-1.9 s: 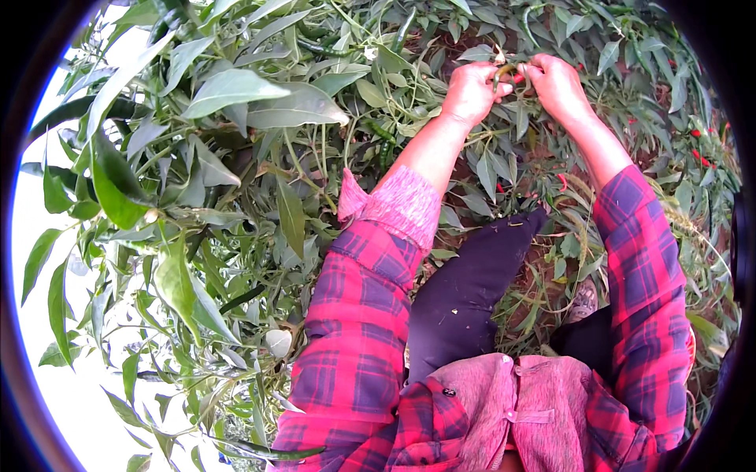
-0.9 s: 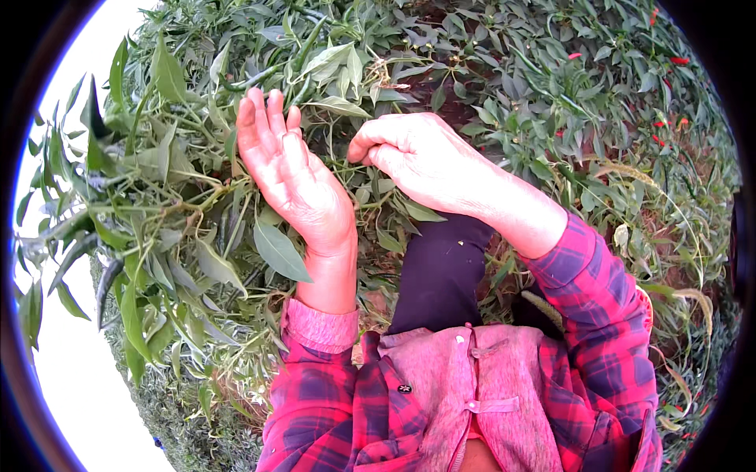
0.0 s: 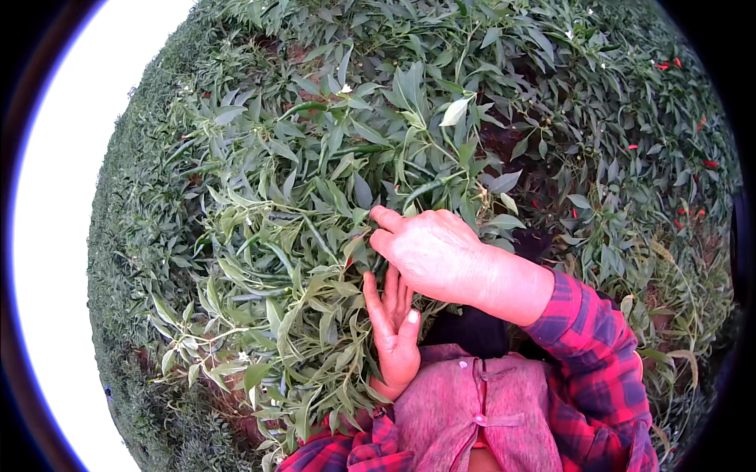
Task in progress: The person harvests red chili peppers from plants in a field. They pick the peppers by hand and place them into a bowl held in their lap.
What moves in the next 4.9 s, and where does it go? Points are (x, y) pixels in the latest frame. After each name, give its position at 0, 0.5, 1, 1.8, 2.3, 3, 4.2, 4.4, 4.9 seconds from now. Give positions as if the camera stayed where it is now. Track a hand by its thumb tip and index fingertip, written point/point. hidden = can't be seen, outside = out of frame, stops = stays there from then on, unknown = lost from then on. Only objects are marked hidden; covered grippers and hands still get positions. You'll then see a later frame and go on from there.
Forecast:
handful of red chili peppers: hidden hidden hidden (532, 202) (596, 186) (628, 178) (644, 232) (646, 223) (648, 202)
left hand: (416, 314)/(365, 271) (430, 325)/(390, 281) (443, 322)/(418, 279) (452, 260)/(448, 211) (601, 137)/(604, 122) (609, 164)/(611, 160) (525, 210)/(548, 201) (533, 207)/(557, 205) (538, 218)/(559, 206)
right hand: (405, 260)/(400, 245) (400, 281)/(396, 273) (387, 253)/(379, 245) (549, 168)/(511, 169) (662, 226)/(656, 219) (628, 184)/(627, 182) (652, 210)/(645, 206) (647, 149)/(640, 146) (607, 145)/(603, 141)

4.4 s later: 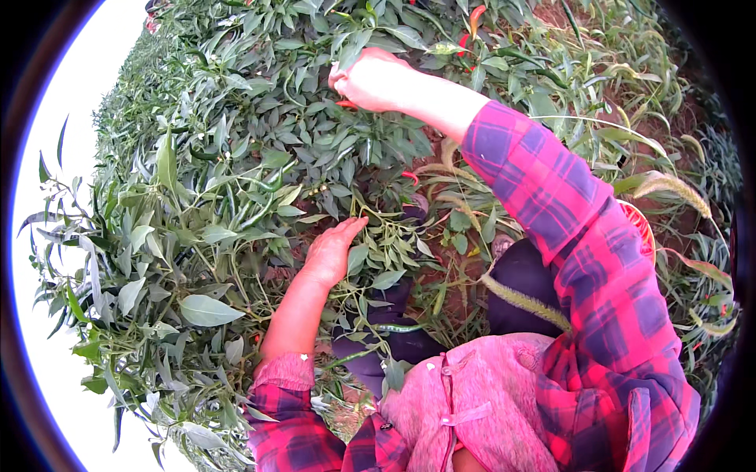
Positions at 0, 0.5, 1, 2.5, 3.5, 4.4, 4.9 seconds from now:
handful of red chili peppers: (427, 143) (412, 113) (399, 88) hidden hidden hidden hidden
left hand: (347, 247)/(363, 219) (356, 252)/(361, 221) (346, 227)/(342, 221) (341, 208)/(333, 177) (376, 184)/(364, 159) (326, 149)/(321, 145) (328, 142)/(324, 140)
right hand: (342, 81)/(341, 82) (343, 110)/(342, 108) (384, 65)/(380, 81) (406, 159)/(403, 164) (400, 164)/(395, 162) (363, 168)/(341, 169) (368, 164)/(342, 164)

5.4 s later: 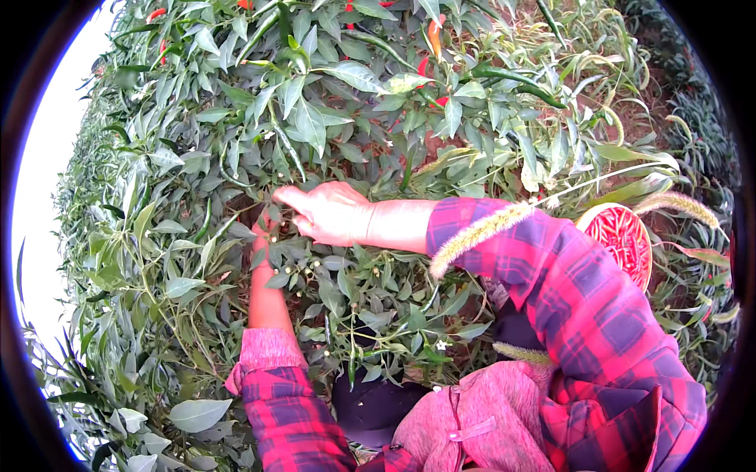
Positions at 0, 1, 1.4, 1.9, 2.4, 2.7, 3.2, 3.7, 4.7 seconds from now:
handful of red chili peppers: hidden hidden hidden hidden hidden hidden hidden (450, 96) (471, 89)
left hand: (272, 213)/(276, 205) (499, 397)/(498, 388) (509, 390)/(507, 376) (444, 331)/(444, 332) (459, 338)/(463, 318) (414, 191)/(419, 162) (431, 92)/(420, 80) (434, 104)/(422, 100) (430, 115)/(429, 103)
right hand: (303, 224)/(286, 207) (500, 398)/(513, 383) (627, 293)/(631, 283) (648, 239)/(640, 230) (627, 250)/(632, 234) (635, 254)/(640, 237) (462, 129)/(443, 119) (444, 78)/(446, 81) (477, 55)/(463, 61)

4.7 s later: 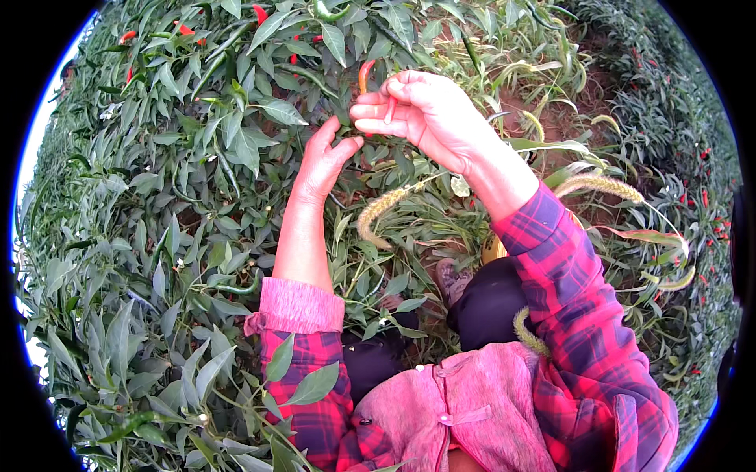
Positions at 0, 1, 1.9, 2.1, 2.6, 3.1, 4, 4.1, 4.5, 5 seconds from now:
handful of red chili peppers: (389, 114) (385, 110) hidden hidden (357, 86) hidden hidden hidden hidden (366, 78)
left hand: (357, 137)/(357, 124) (297, 98)/(291, 88) (311, 80)/(308, 69) (335, 82)/(332, 69) (348, 93)/(350, 80) (341, 90)/(342, 85) (319, 103)/(316, 89) (316, 98)/(312, 88) (320, 92)/(315, 89) (319, 94)/(317, 101)
right hand: (395, 83)/(382, 89) (385, 92)/(374, 110) (327, 68)/(330, 69) (351, 82)/(355, 79) (352, 78)/(362, 71) (349, 77)/(350, 82) (317, 64)/(323, 81) (325, 65)/(326, 79) (323, 67)/(325, 81) (351, 61)/(356, 77)

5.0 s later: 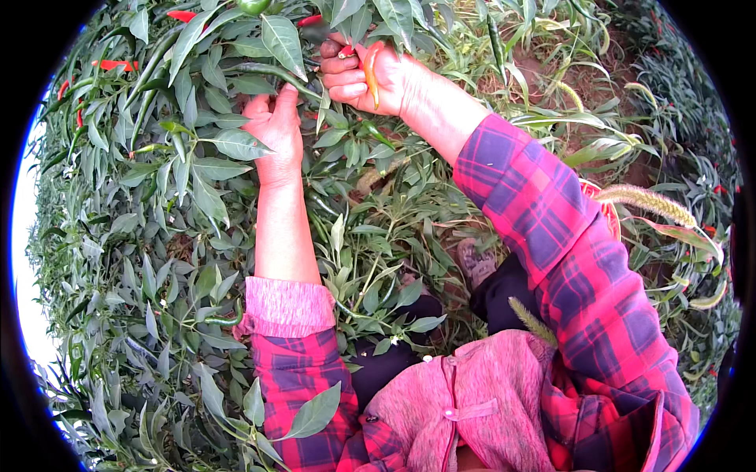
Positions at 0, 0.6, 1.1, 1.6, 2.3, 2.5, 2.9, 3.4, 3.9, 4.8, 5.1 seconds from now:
handful of red chili peppers: (347, 51) (340, 62) (338, 64) (337, 60) (621, 207) (620, 215) hidden hidden hidden hidden hidden
left hand: (294, 79)/(294, 87) (290, 24)/(282, 22) (313, 51)/(310, 39) (303, 46)/(298, 40) (203, 20)/(194, 7) (169, 29)/(168, 29) (142, 70)/(148, 65) (139, 139)/(144, 144) (529, 285)/(530, 267) (582, 237)/(589, 221) (586, 245)/(597, 211)
right hand: (325, 34)/(334, 53) (323, 32)/(326, 56) (317, 29)/(323, 47) (329, 26)/(329, 42) (618, 210)/(621, 208) (616, 218)/(619, 218) (605, 230)/(604, 217) (586, 232)/(593, 210) (610, 243)/(613, 220) (620, 238)/(617, 212) (592, 195)/(589, 175)

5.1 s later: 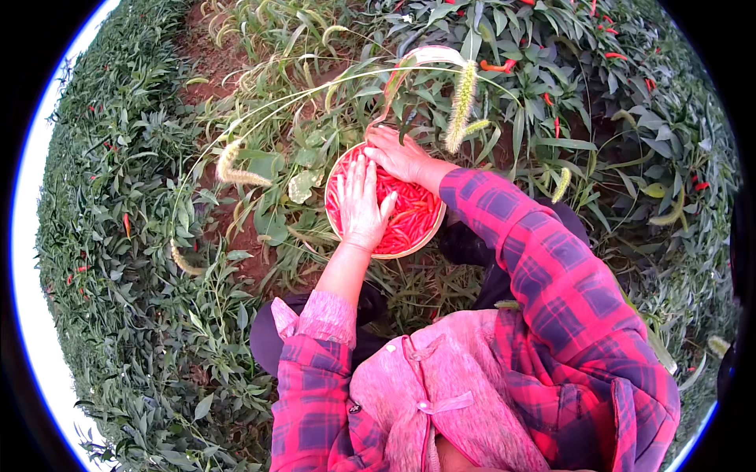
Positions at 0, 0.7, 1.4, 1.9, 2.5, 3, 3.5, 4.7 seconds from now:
handful of red chili peppers: hidden hidden (493, 75) (519, 64) (501, 92) (484, 119) (487, 116) (574, 75)
left hand: (391, 194)/(369, 162) (397, 201)/(375, 162) (459, 65)/(466, 56) (454, 109)/(446, 76) (443, 125)/(430, 82) (456, 111)/(451, 84) (467, 109)/(458, 72) (459, 118)/(485, 109)
right hand: (367, 152)/(366, 135) (384, 173)/(380, 153) (506, 76)/(503, 66) (506, 68)/(513, 76) (502, 93)/(490, 101) (495, 128)/(486, 117) (492, 117)/(497, 109) (574, 50)/(564, 57)

